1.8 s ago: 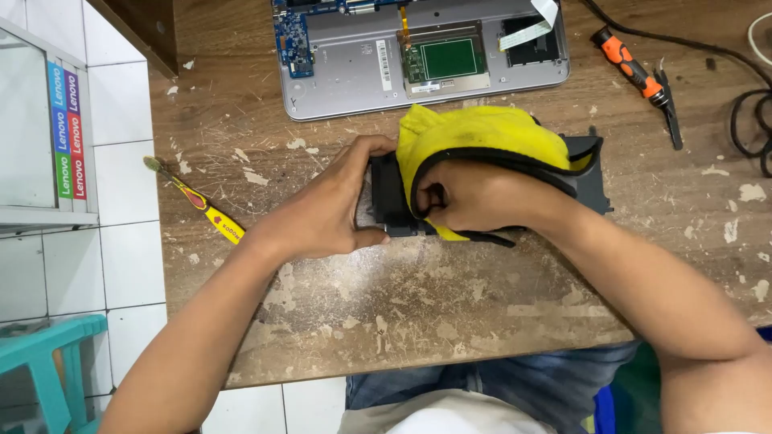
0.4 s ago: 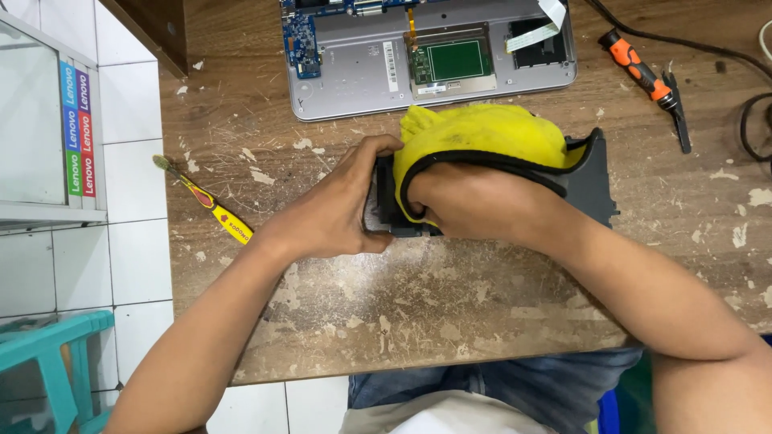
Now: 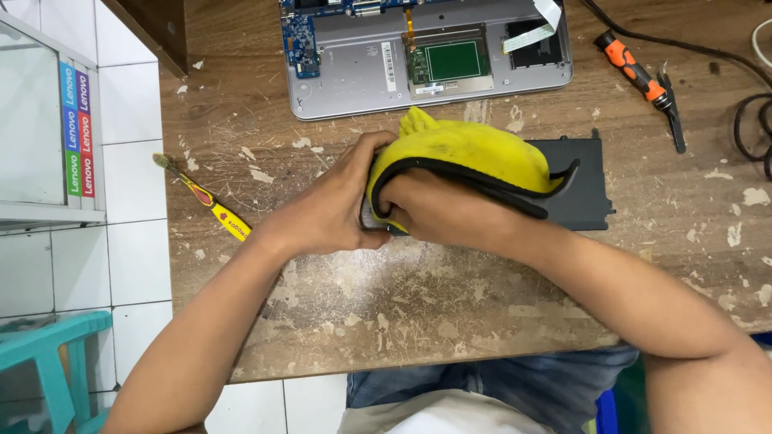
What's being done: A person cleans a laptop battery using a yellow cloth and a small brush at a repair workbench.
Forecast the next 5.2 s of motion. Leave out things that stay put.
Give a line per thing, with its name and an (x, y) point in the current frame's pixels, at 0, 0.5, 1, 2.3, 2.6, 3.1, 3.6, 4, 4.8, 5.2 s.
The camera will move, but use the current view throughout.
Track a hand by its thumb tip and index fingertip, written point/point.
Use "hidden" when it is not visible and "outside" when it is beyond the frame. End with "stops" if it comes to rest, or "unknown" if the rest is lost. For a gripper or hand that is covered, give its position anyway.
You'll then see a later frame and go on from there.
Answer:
yellow and gray cloth: (458, 154) (473, 139) (474, 144) (473, 142) (469, 144) (475, 140) (480, 131) stops
right hand: (388, 216)/(393, 220) (418, 216)/(420, 219) (419, 216)/(418, 209) (418, 209)/(419, 203) (422, 204)/(426, 202) (426, 202)/(426, 198) (436, 213)/(437, 208) (434, 217)/(440, 213) (436, 213)/(440, 212) (425, 205)/(431, 206)

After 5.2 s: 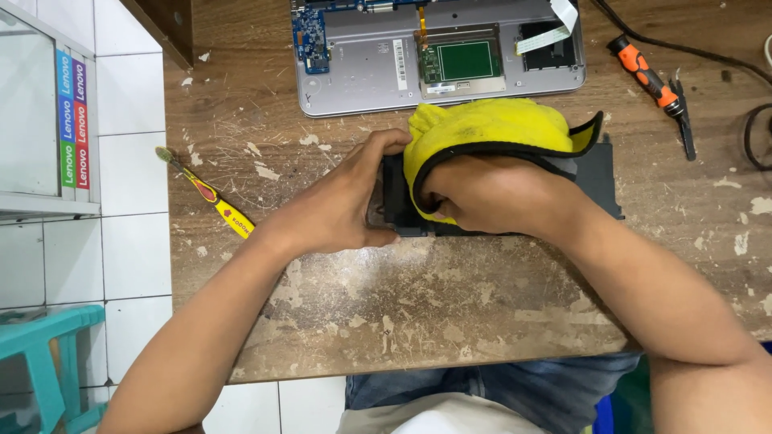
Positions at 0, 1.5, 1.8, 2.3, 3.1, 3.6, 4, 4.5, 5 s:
yellow and gray cloth: (489, 130) (480, 136) (480, 124) (474, 128) (466, 138) (469, 137) (484, 127) stops
left hand: (392, 244)/(409, 142) (395, 247)/(407, 126) (395, 246)/(398, 116) stops
right hand: (433, 206)/(438, 207) (401, 211)/(399, 211) (394, 173)/(395, 169) (387, 180)/(382, 177) (385, 215)/(390, 217) (402, 219)/(404, 220) (442, 218)/(442, 217) (451, 215)/(453, 216) (441, 211)/(450, 213)

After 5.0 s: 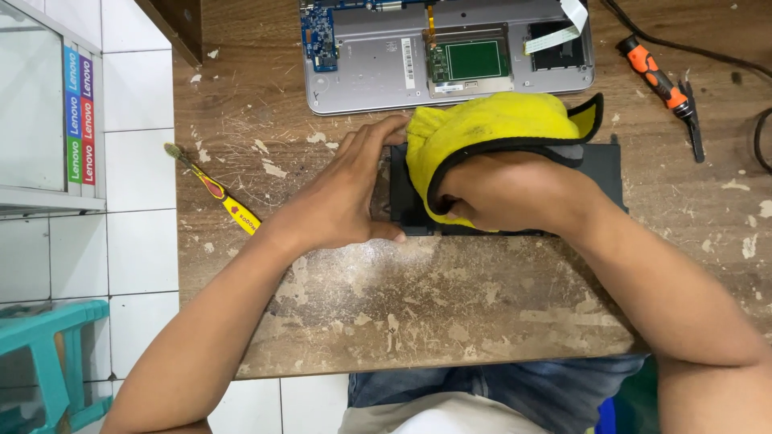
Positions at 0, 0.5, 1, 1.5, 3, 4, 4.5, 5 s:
yellow and gray cloth: (495, 125) (494, 125) (493, 134) (493, 133) (484, 117) (499, 111) (515, 109) (614, 103)
right hand: (446, 210)/(455, 212) (453, 222)/(460, 225) (461, 225)/(461, 232) (457, 221)/(457, 220) (394, 162)/(392, 155) (397, 141)/(398, 133) (432, 151)/(425, 154) (530, 153)/(528, 155)

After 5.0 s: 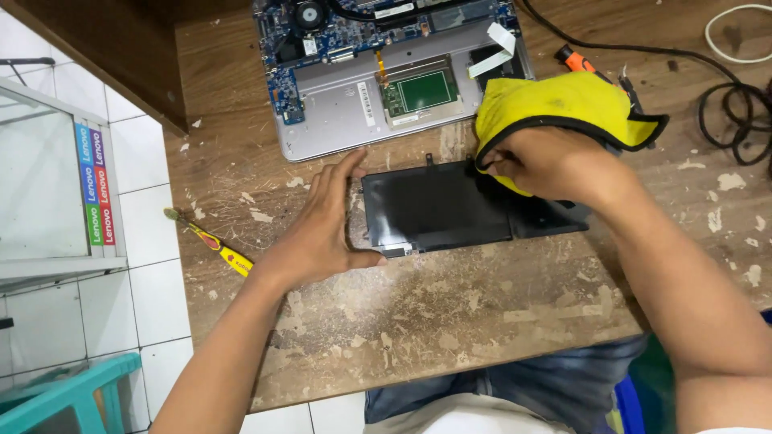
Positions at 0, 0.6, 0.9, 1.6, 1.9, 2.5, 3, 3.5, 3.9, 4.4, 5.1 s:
yellow and gray cloth: (557, 111) (607, 107) (597, 117) (557, 136) (569, 115) (581, 97) (594, 85) (596, 81) (590, 80) (575, 96) (492, 144)
black laptop battery: (473, 203) (475, 203) (472, 206) (478, 208) (479, 206) (480, 205) (456, 211) (445, 208) stops
left hand: (382, 272)/(363, 149) (385, 270)/(370, 157) (390, 268)/(368, 162) (394, 268)/(375, 167) (392, 271)/(376, 167) (406, 270)/(380, 165) (384, 283)/(369, 176) (376, 282)/(367, 182) (369, 276)/(368, 181) (372, 279)/(370, 181) (383, 274)/(372, 177)
right hand: (490, 167)/(492, 167) (568, 172)/(548, 178) (531, 179)/(524, 184) (489, 202)/(477, 208) (517, 179)/(504, 184) (535, 152)/(534, 156) (561, 151)/(551, 123) (569, 141)/(583, 140) (591, 119)/(605, 136) (550, 140)/(554, 165) (458, 211)/(456, 224)

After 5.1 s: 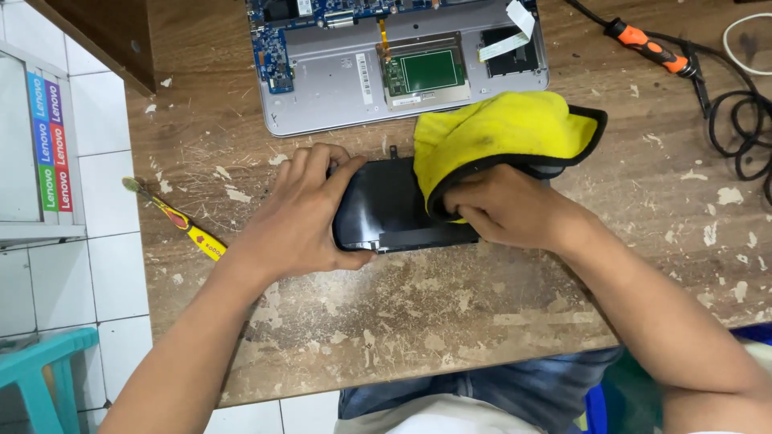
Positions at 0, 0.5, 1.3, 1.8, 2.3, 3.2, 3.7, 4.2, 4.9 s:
yellow and gray cloth: (501, 135) (516, 124) (590, 95) (555, 116) (559, 119) (579, 97) (592, 99) (576, 150) (539, 182)
right hand: (457, 204)/(453, 218) (478, 190)/(490, 209) (547, 184)/(541, 181) (505, 194)/(496, 192) (506, 198)/(503, 197) (554, 182)/(529, 161) (580, 187)/(551, 164) (576, 233)/(574, 231) (501, 214)/(509, 154)

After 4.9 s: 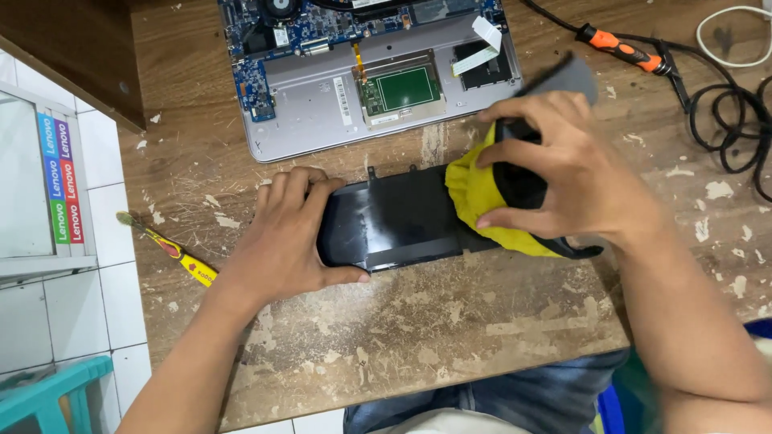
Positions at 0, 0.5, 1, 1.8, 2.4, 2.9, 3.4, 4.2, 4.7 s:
yellow and gray cloth: (513, 193) (507, 211) (533, 208) (500, 216) (469, 228) (566, 206) (612, 194) (689, 122) (654, 148)
black laptop battery: (426, 217) (428, 216) (427, 215) (427, 217) (425, 218) (429, 212) (433, 216) (443, 209) (434, 207)
left hand: (368, 283)/(344, 187) (364, 282)/(344, 189) (368, 284)/(343, 188) (361, 290)/(340, 191) (361, 287)/(338, 194) (368, 282)/(338, 190) (371, 282)/(354, 184) (384, 275)/(385, 178) (383, 272)/(383, 182)
right hand: (479, 226)/(482, 167) (461, 243)/(438, 222) (493, 228)/(468, 198) (462, 210)/(451, 176) (433, 243)/(406, 213) (541, 219)/(520, 185) (576, 201)/(560, 171) (538, 140)/(567, 122) (456, 266)/(429, 182)

